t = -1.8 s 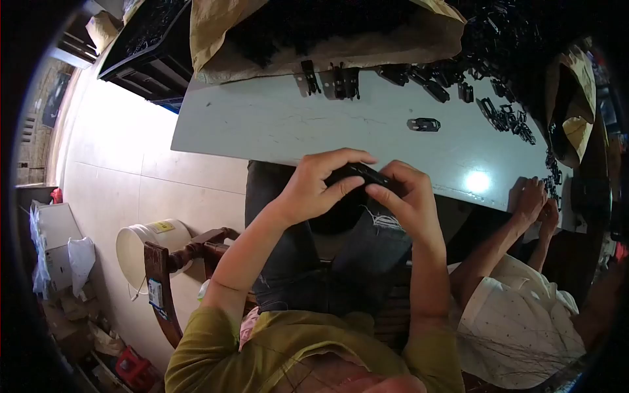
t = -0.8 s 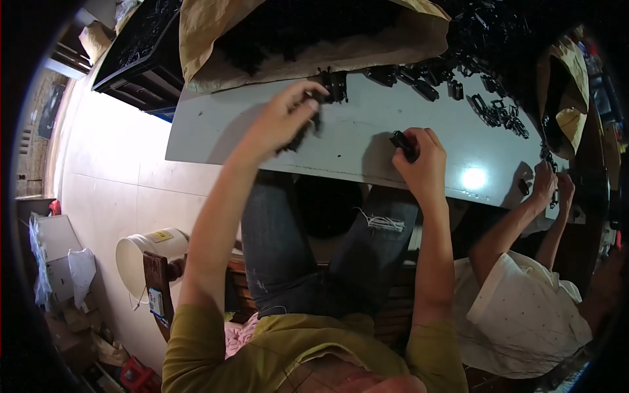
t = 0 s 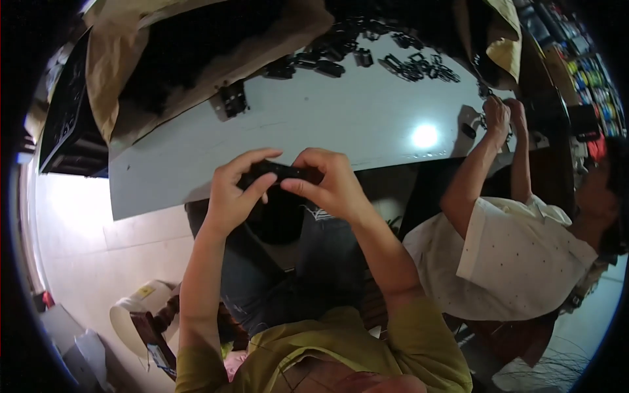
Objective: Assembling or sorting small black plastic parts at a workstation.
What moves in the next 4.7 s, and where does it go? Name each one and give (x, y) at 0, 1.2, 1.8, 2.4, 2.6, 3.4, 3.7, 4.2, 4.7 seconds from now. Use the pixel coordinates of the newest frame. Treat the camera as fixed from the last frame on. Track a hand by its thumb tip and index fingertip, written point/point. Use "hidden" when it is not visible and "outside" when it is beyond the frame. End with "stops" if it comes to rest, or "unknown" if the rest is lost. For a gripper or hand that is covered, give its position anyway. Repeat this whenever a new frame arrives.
long black plastic lever: (228, 101) (254, 148) (255, 164) hidden hidden hidden hidden hidden hidden
black oval plastic cover: hidden (317, 145) (272, 163) hidden hidden hidden hidden hidden hidden
long black plastic lever: (239, 96) (239, 96) (239, 96) (239, 96) (239, 96) (263, 107) (265, 131) (284, 138) hidden
black oval plastic cover: hidden hidden hidden hidden (442, 113) (338, 129) (300, 139) (313, 143) hidden
left hand: (273, 172)/(275, 152) (257, 155)/(249, 138) (267, 167)/(271, 150) (263, 202)/(271, 188) (263, 177)/(269, 166) (248, 113)/(259, 99) (281, 131)/(286, 120) (287, 143)/(289, 125) (277, 195)/(282, 183)
right hand: (286, 188)/(293, 171) (318, 150)/(314, 133) (281, 176)/(274, 157) (294, 176)/(294, 165) (348, 124)/(353, 109) (343, 137)/(346, 120) (308, 146)/(305, 127) (301, 143)/(310, 122) (424, 56)/(433, 52)

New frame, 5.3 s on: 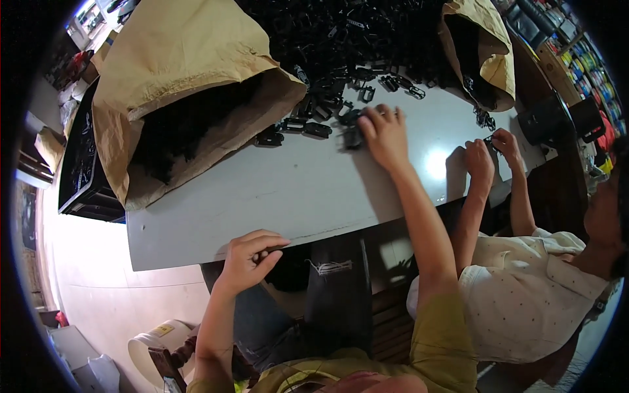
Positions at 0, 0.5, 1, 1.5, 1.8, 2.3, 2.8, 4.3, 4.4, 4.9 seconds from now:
black open plastic frame: hidden (273, 211) (273, 211) (273, 203) (275, 197) (269, 190) stops
black oval plastic cover: hidden (268, 224) (268, 224) (275, 212) (274, 206) (256, 206) stops
black oval plastic cover: hidden hidden hidden (297, 216) (297, 216) (297, 216) (297, 216) (297, 226) (290, 232) (279, 250)
long black plastic lever: hidden hidden hidden hidden hidden hidden hidden (241, 229) (245, 235) (258, 257)
left hand: (279, 252)/(285, 242) (282, 246)/(290, 239) (279, 243)/(286, 236) (269, 219)/(268, 203) (265, 206)/(268, 189) (252, 215)/(254, 201) (206, 135)/(171, 119) (236, 228)/(230, 210) (243, 238)/(240, 220) (269, 260)/(264, 238)
right hand: (362, 120)/(366, 110) (408, 88)/(412, 74) (348, 157)/(341, 136) (318, 182)/(317, 175) (319, 188)/(319, 171) (329, 187)/(332, 179) (341, 200)/(343, 181) (302, 230)/(296, 213) (294, 236)/(287, 219) (283, 260)/(277, 242)

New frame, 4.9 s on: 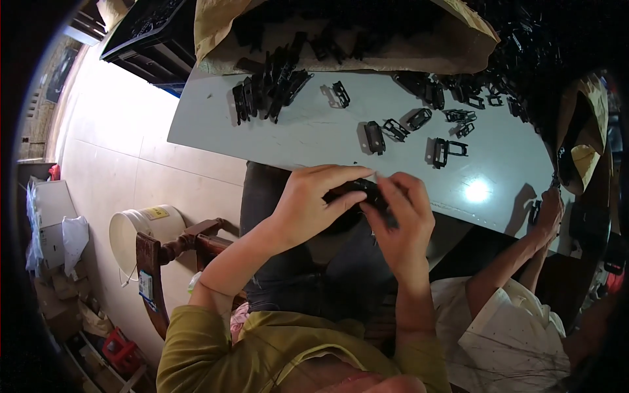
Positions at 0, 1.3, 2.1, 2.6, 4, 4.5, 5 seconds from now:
black open plastic frame: (341, 94) (341, 94) (341, 94) (341, 94) (341, 94) (341, 94) (345, 171)
black open plastic frame: (396, 130) hidden (350, 165) (352, 167) hidden hidden hidden
black oval plastic cover: (374, 138) (374, 138) (403, 159) (369, 173) hidden hidden hidden
black oval plastic cover: (440, 152) (440, 152) (440, 152) (440, 152) (445, 156) (410, 174) (371, 166)
long black plastic lever: hidden (290, 136) (328, 163) (335, 169) hidden hidden hidden
long black plastic lever: hidden hidden hidden hidden (305, 94) (305, 145) (317, 173)
left hand: (360, 198)/(369, 173) (305, 137)/(304, 111) (336, 171)/(339, 150) (347, 177)/(355, 156) (299, 115)/(298, 96) (300, 153)/(304, 131) (324, 182)/(329, 160)
right hand: (370, 205)/(379, 185) (386, 136)/(368, 114) (405, 170)/(416, 160) (378, 186)/(377, 164) (444, 161)/(451, 145) (405, 178)/(418, 165) (371, 172)/(378, 154)

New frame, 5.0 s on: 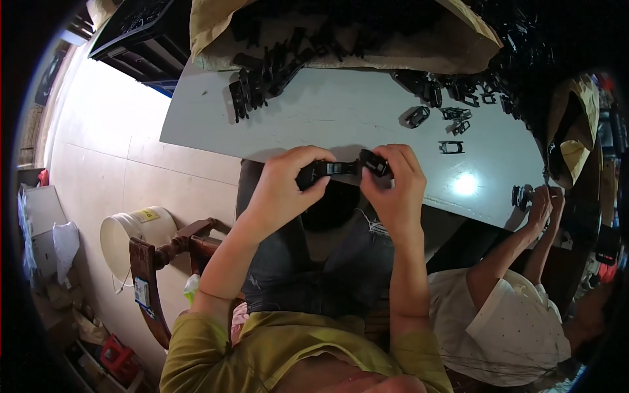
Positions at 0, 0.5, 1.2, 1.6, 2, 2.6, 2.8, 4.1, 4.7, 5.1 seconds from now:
black oval plastic cover: (374, 163) (362, 174) hidden hidden hidden hidden hidden hidden hidden hidden
black oval plastic cover: (417, 117) (417, 117) (417, 117) (404, 148) (360, 165) (360, 178) (345, 179) hidden hidden hidden
black open plastic frame: hidden hidden hidden hidden (458, 114) (458, 114) (453, 115) (406, 118) (391, 124) (385, 122)
black open plastic frame: hidden hidden hidden hidden hidden hidden hidden (422, 128) (425, 134) (411, 144)
long black plastic lever: hidden hidden hidden (283, 134) (336, 156) (344, 171) (331, 169) hidden hidden hidden
left hand: (323, 179)/(328, 157) (332, 179)/(342, 158) (227, 109)/(239, 94) (279, 144)/(283, 128) (335, 154)/(342, 145) (351, 181)/(350, 164) (340, 170)/(337, 157) (393, 116)/(398, 107) (379, 130)/(386, 112) (403, 157)/(407, 132)
right hand: (369, 169)/(376, 150) (357, 187)/(356, 162) (428, 131)/(426, 112) (403, 152)/(405, 134) (363, 176)/(364, 153) (371, 186)/(376, 179) (456, 121)/(457, 108) (427, 131)/(430, 131) (429, 137)/(423, 148) (415, 148)/(407, 160)

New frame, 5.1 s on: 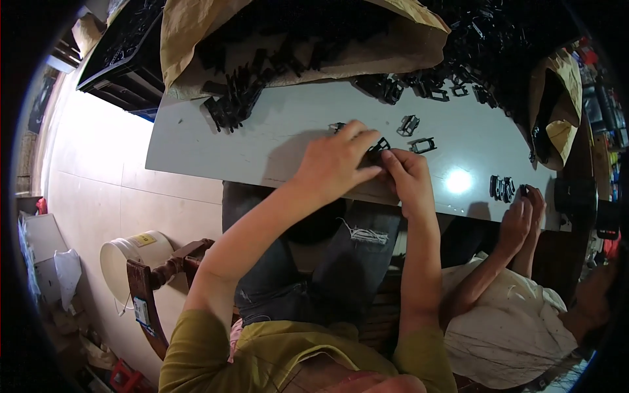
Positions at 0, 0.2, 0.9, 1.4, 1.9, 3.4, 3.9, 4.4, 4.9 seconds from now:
black open plastic frame: (423, 145) (423, 145) (423, 145) (411, 151) (413, 167) hidden hidden hidden hidden
black open plastic frame: (378, 148) (353, 156) (341, 160) stops
black open plastic frame: (408, 125) (408, 125) (408, 125) (408, 125) (401, 130) (373, 126) stops
black oval plastic cover: hidden hidden hidden (364, 171) (364, 171) (373, 181) (336, 198) (320, 221) hidden
long black plastic lever: hidden hidden hidden hidden hidden (288, 143) (320, 196) (309, 222) hidden
left hand: (370, 163)/(371, 137) (348, 168)/(354, 148) (325, 172)/(331, 150) (330, 160)/(339, 144) (390, 124)/(394, 120) (294, 151)/(293, 131) (324, 203)/(330, 179) (313, 234)/(320, 207) (259, 114)/(257, 103)
right hand: (383, 152)/(377, 165) (390, 151)/(387, 142) (380, 164)/(381, 154) (422, 160)/(419, 147) (414, 166)/(419, 149) (374, 185)/(376, 167) (339, 212)/(336, 187) (334, 220)/(343, 211) (403, 103)/(412, 103)

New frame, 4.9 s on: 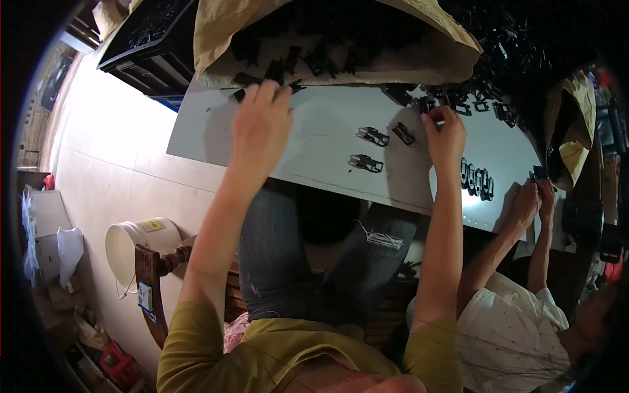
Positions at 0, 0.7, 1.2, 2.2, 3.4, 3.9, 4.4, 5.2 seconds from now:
black open plastic frame: (374, 136) (374, 136) (374, 136) (374, 136) (357, 160) (351, 159) hidden hidden
black open plastic frame: (367, 163) (332, 160) (339, 167) hidden hidden hidden hidden hidden
long black plastic lever: (289, 88) (311, 160) (329, 164) hidden hidden hidden hidden hidden
black oval plastic cover: hidden (370, 162) (348, 171) hidden hidden hidden hidden hidden
black oval plastic cover: hidden (427, 118) (427, 118) (437, 137) (380, 155) (370, 167) hidden hidden
long black plastic lever: hidden hidden hidden hidden (265, 105) (265, 105) (265, 105) (342, 155)
black oval plastic cover: hidden hidden hidden hidden (398, 94) (398, 94) (403, 93) (367, 165)
left hand: (292, 110)/(292, 99) (316, 164)/(322, 152) (331, 159)/(334, 150) (245, 128)/(251, 107) (341, 143)/(338, 143) (351, 162)/(354, 146) (338, 218)/(345, 199) (351, 156)/(354, 145)
right hand: (429, 114)/(437, 114) (380, 174)/(378, 154) (354, 182)/(354, 158) (438, 139)/(440, 126) (379, 157)/(384, 141) (358, 174)/(366, 158) (414, 120)/(403, 98) (373, 176)/(373, 152)

